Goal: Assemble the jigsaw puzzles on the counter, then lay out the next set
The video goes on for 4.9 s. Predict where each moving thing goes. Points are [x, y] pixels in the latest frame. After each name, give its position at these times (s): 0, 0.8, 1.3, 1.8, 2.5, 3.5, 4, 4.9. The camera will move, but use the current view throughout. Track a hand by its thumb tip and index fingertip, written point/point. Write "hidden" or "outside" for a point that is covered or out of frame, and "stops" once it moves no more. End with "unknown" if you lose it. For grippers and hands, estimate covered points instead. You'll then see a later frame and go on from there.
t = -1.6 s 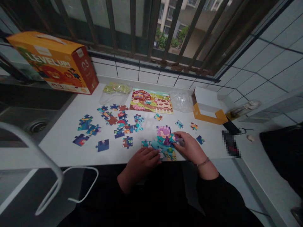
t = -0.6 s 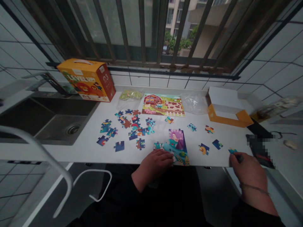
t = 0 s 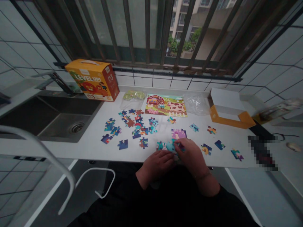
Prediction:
light turquoise puzzle piece: [153, 129] [154, 133] [150, 143] [158, 145] [151, 147] [150, 143] stops
blue and teal knobbed puzzle piece: [123, 114] [123, 114] [123, 114] [123, 114] [120, 112] [172, 120] [171, 118] [176, 125]
left hand: [174, 164]/[174, 161] [162, 160]/[160, 160] [119, 132]/[115, 129] unknown
right hand: [176, 143]/[174, 144] [156, 137]/[155, 135] [155, 148]/[153, 149] [163, 151]/[161, 152] [155, 150]/[154, 153] [173, 124]/[172, 122] [172, 118]/[170, 116] [174, 126]/[175, 123]

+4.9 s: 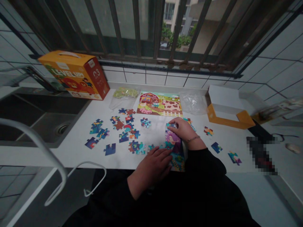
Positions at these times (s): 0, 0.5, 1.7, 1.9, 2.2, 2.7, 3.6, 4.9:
blue and teal knobbed puzzle piece: [170, 126] [169, 128] [170, 126] [169, 126] [170, 126] [169, 127] [161, 133] [159, 131]
left hand: [170, 167]/[173, 159] [170, 168]/[173, 159] [169, 166]/[173, 159] [169, 166]/[172, 158] [171, 167]/[171, 156] [178, 162]/[173, 148] [177, 159]/[175, 148] [166, 147]/[163, 139]
right hand: [168, 127]/[169, 125] [169, 127]/[170, 127] [173, 125]/[171, 121] [172, 125]/[172, 121] [172, 123]/[172, 120] [172, 124]/[171, 122] [163, 128]/[160, 130] [167, 131]/[164, 130]

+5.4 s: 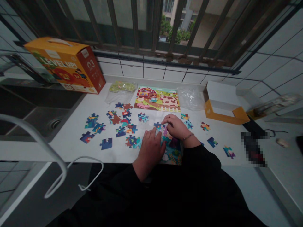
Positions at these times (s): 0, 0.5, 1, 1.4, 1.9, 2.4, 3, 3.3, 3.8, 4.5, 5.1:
dark blue patterned edge puzzle piece: [98, 128] [98, 128] [98, 128] [98, 128] [98, 128] [98, 128] [100, 128] [105, 126] [160, 127] [168, 120] [167, 121]
right hand: [169, 126]/[162, 125] [170, 124]/[164, 127] [170, 125]/[164, 130] [169, 126]/[164, 130] [171, 124]/[165, 128] [171, 124]/[165, 127] [175, 121]/[170, 123] [176, 118]/[172, 119] [163, 132]/[162, 126] [168, 123]/[167, 118] [185, 114]/[182, 111]

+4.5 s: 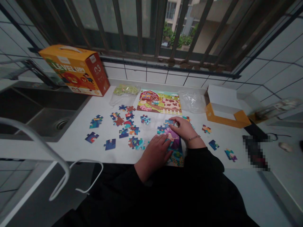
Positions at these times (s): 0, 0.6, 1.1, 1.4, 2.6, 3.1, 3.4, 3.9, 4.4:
dark blue corner puzzle piece: [214, 145] [214, 145] [214, 145] [214, 145] [213, 142] [214, 144] [201, 136] [178, 121] [176, 123]
left hand: [172, 153]/[173, 142] [177, 168]/[175, 155] [175, 168]/[172, 162] [174, 165]/[174, 161] [170, 163]/[172, 164] stops
right hand: [170, 125]/[169, 120] [186, 117]/[183, 114] [231, 126]/[229, 121] [220, 134]/[218, 134] [214, 143]/[215, 141] [217, 141]/[216, 143] [206, 135]/[208, 137] [178, 122]/[177, 119] [175, 123]/[174, 120]

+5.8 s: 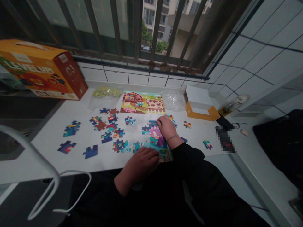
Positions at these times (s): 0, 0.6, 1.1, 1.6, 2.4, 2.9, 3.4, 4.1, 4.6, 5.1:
teal, yellow and purple puzzle piece: [207, 144] [207, 144] [207, 144] [209, 145] [161, 143] [163, 143] [161, 145] [160, 141] stops
light turquoise puzzle piece: [126, 146] [126, 146] [126, 146] [126, 146] [126, 146] [126, 146] [128, 147] [143, 138] [146, 136] [147, 136]
left hand: [158, 163]/[158, 162] [158, 163]/[158, 162] [158, 162]/[158, 162] [158, 162]/[158, 162] [158, 163]/[157, 163] [158, 164]/[156, 163] [130, 157]/[132, 150] [142, 144]/[141, 138] [145, 143]/[146, 141] [145, 145]/[150, 142]
right hand: [157, 121]/[157, 123] [156, 124]/[156, 122] [162, 123]/[160, 122] [208, 147]/[209, 146] [158, 143]/[161, 139] [157, 144]/[162, 139] [158, 145]/[162, 141] [163, 142]/[165, 144] stops

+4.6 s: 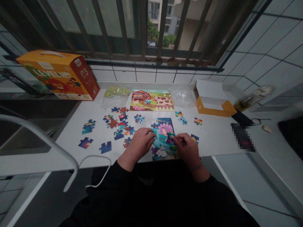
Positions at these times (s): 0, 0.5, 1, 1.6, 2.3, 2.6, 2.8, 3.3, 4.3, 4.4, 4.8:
left hand: [154, 139]/[156, 137] [155, 142]/[159, 139] [156, 143]/[159, 139] [158, 147]/[159, 139] [162, 160]/[161, 150] [162, 160]/[160, 150] [162, 159]/[160, 150] [163, 161]/[160, 150] [153, 143]/[151, 141] [138, 143]/[138, 139] [129, 150]/[128, 140]
right hand: [173, 138]/[175, 139] [173, 138]/[176, 139] [173, 138]/[176, 139] [173, 138]/[174, 137] [170, 138]/[172, 133] [169, 138]/[172, 134] [169, 138]/[172, 134] [169, 139]/[173, 131] stops

